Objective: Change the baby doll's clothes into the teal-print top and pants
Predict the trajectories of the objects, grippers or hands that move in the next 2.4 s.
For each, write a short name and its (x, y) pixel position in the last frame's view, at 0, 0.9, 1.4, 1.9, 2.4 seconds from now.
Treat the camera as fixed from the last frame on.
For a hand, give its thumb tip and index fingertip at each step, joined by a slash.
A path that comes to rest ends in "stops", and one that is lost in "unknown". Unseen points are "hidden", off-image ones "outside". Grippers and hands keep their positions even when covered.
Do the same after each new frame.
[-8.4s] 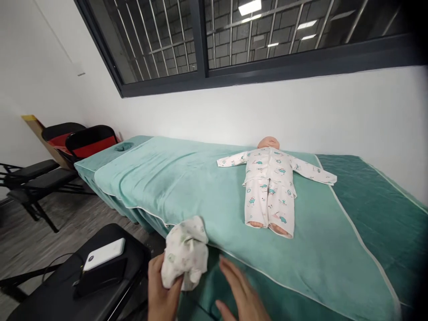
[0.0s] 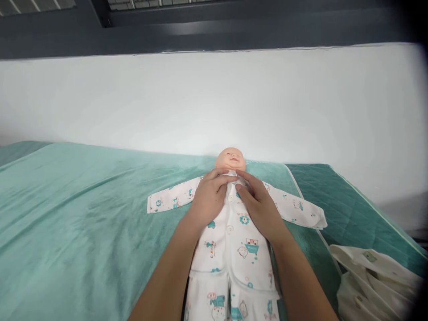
left hand: (226, 180)/(240, 180) (226, 201)/(235, 195) (228, 204)/(235, 200) (231, 204)/(233, 204) (230, 206)/(232, 208)
right hand: (240, 185)/(237, 171) (249, 204)/(244, 196) (248, 209)/(237, 202) (245, 210)/(237, 204) (243, 211)/(237, 205)

